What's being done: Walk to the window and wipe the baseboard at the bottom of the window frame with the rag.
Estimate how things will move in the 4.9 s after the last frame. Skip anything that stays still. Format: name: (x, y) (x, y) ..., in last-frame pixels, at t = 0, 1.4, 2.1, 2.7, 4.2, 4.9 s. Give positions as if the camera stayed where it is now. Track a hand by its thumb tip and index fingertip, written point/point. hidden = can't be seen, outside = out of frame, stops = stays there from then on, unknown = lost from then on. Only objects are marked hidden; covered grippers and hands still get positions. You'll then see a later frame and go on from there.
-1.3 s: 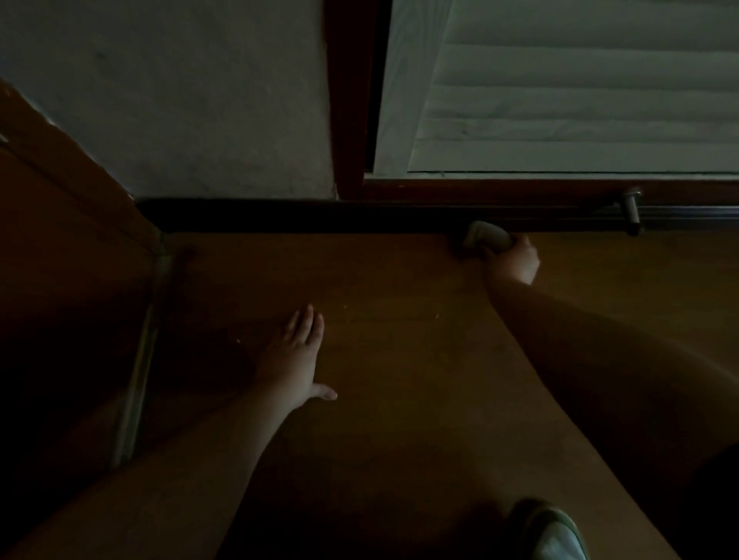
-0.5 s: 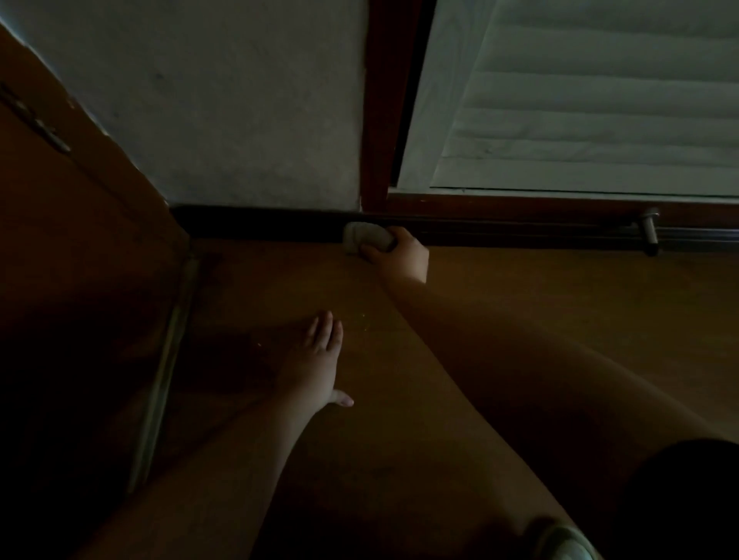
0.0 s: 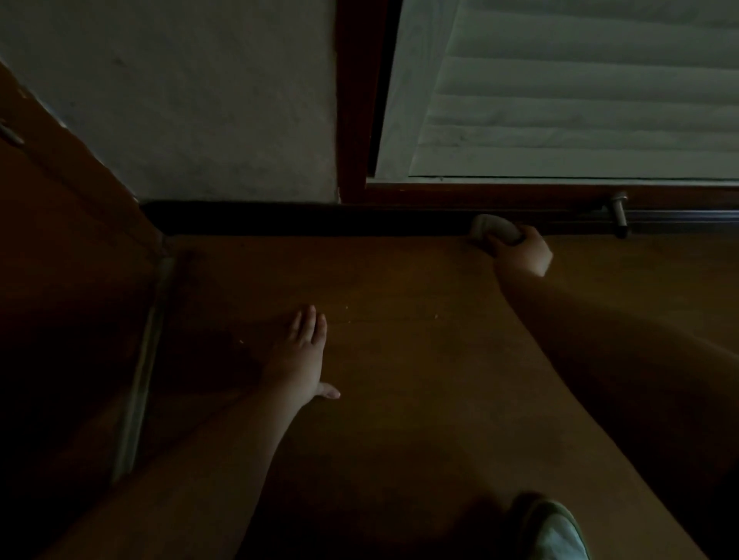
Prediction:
rolled gray rag: (494, 229) (524, 219) (493, 245) (514, 246) (505, 248) (579, 233)
left hand: (336, 391)/(321, 311) (336, 391)/(322, 311) (421, 351)/(404, 280) (450, 358)/(432, 281) (478, 349)/(456, 274) (476, 348)/(457, 273)
right hand: (488, 240)/(510, 228) (521, 228)/(536, 219) (489, 259)/(508, 240) (512, 258)/(528, 248) (505, 260)/(519, 245) (577, 240)/(590, 237)

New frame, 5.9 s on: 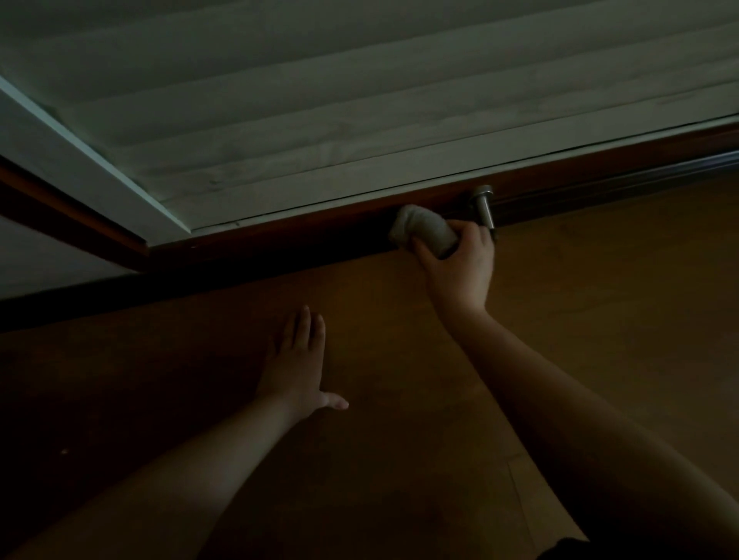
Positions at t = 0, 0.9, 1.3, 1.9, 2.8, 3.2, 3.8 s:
rolled gray rag: (424, 229) (558, 243) (607, 184) (574, 209) (571, 224) (578, 215) (461, 285)
left hand: (348, 400)/(318, 311) (420, 376)/(409, 289) stops
right hand: (416, 242)/(445, 224) (542, 255)/(577, 237) (593, 195)/(627, 181) (562, 226)/(591, 201) (558, 241)/(588, 218) (557, 231)/(592, 212) (455, 301)/(473, 263)

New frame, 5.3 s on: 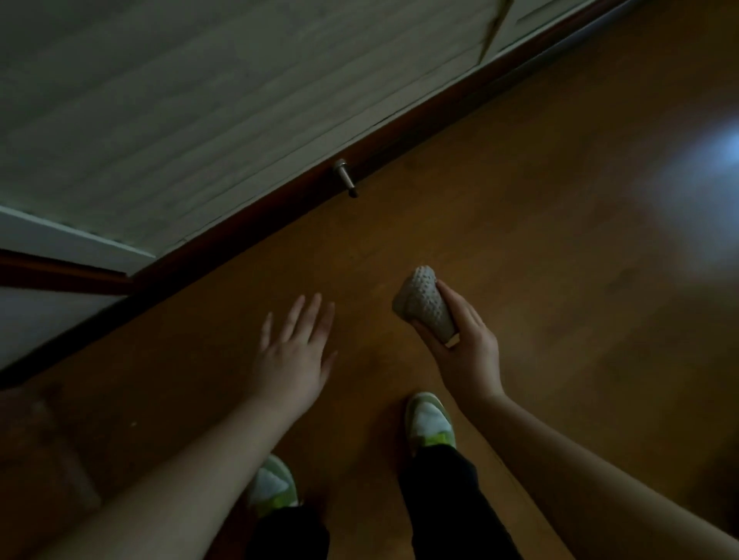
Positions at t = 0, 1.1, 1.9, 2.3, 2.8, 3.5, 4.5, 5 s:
rolled gray rag: (425, 304) (573, 169) (602, 114) (503, 155) (424, 150) (453, 117) (402, 159) (521, 98)
left hand: (337, 348)/(330, 301) (466, 270)/(426, 214) (499, 220)/(459, 181) (454, 237)/(423, 198) (432, 231)/(390, 194) (422, 235)/(387, 198) (428, 230)/(389, 199) (452, 220)/(419, 182)
right hand: (416, 324)/(439, 282) (570, 198)/(587, 137) (604, 136)/(604, 94) (507, 170)/(507, 141) (425, 166)/(430, 143) (453, 129)/(460, 109) (405, 170)/(407, 149) (519, 109)/(532, 93)

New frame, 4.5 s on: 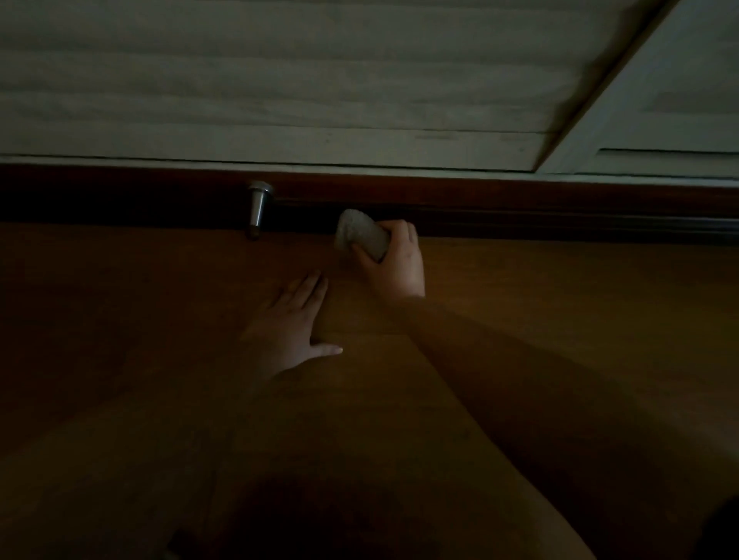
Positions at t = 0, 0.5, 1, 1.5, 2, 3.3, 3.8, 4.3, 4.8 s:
rolled gray rag: (361, 234) (587, 255) (410, 256) (425, 243) (584, 247) (509, 236) (679, 261) (569, 233) (557, 251)
left hand: (344, 348)/(324, 275) (388, 356)/(378, 279) (365, 359)/(340, 279) (356, 362)/(330, 281) (422, 344)/(416, 271) (429, 370)/(434, 284) (423, 367)/(433, 286) stops
right hand: (356, 250)/(378, 227) (573, 268)/(608, 258) (406, 272)/(427, 242) (422, 252)/(443, 233) (577, 259)/(607, 250) (503, 254)/(526, 221) (669, 265)/(698, 262) (550, 245)/(583, 232) (550, 272)/(571, 236)

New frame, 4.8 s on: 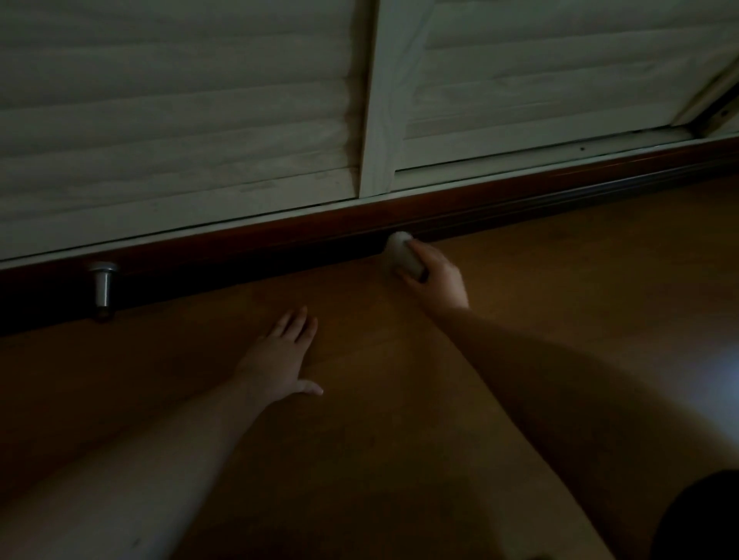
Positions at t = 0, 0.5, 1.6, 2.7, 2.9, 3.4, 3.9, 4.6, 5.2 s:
rolled gray rag: (403, 255) (481, 230) (399, 275) (540, 208) (565, 197) (472, 218) (530, 220) (445, 238) (545, 225)
left hand: (323, 390)/(315, 314) (322, 390)/(315, 314) (328, 361)/(319, 310) (399, 368)/(404, 292) stops
right hand: (403, 274)/(410, 241) (464, 244)/(485, 229) (399, 283)/(411, 262) (534, 221)/(558, 204) (558, 210)/(578, 192) (459, 231)/(477, 211) (523, 229)/(541, 216) (440, 248)/(456, 234) (539, 233)/(558, 223)

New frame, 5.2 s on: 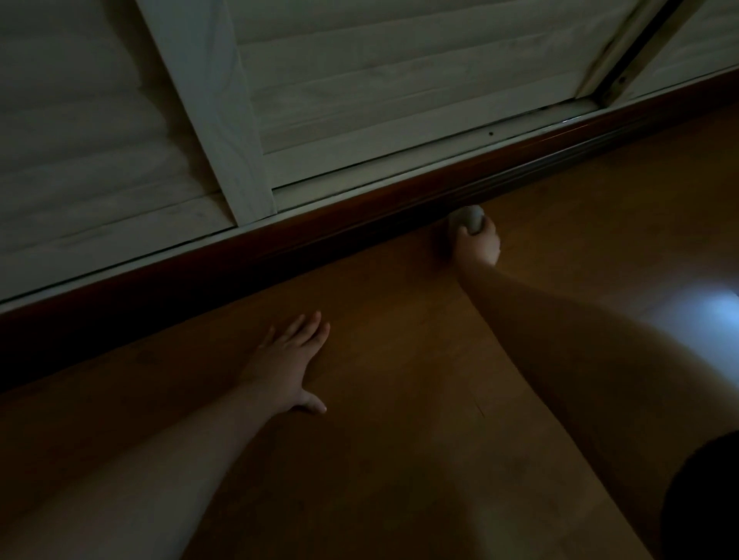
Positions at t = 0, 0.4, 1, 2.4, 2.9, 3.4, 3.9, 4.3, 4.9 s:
rolled gray rag: (466, 219) (439, 219) (333, 273) outside outside outside (614, 168) (588, 149) (496, 187)
left hand: (326, 405)/(327, 315) (326, 406)/(327, 316) (328, 392)/(327, 331) (629, 150)/(506, 88) (594, 161)/(530, 114) (617, 236)/(543, 195) (533, 293)/(490, 241) (506, 319)/(472, 251) (465, 315)/(426, 267)
right hand: (461, 229)/(480, 215) (425, 235)/(446, 216) (335, 284)/(342, 256) outside outside outside (612, 177)/(619, 158) (587, 155)/(598, 141) (491, 193)/(499, 179)

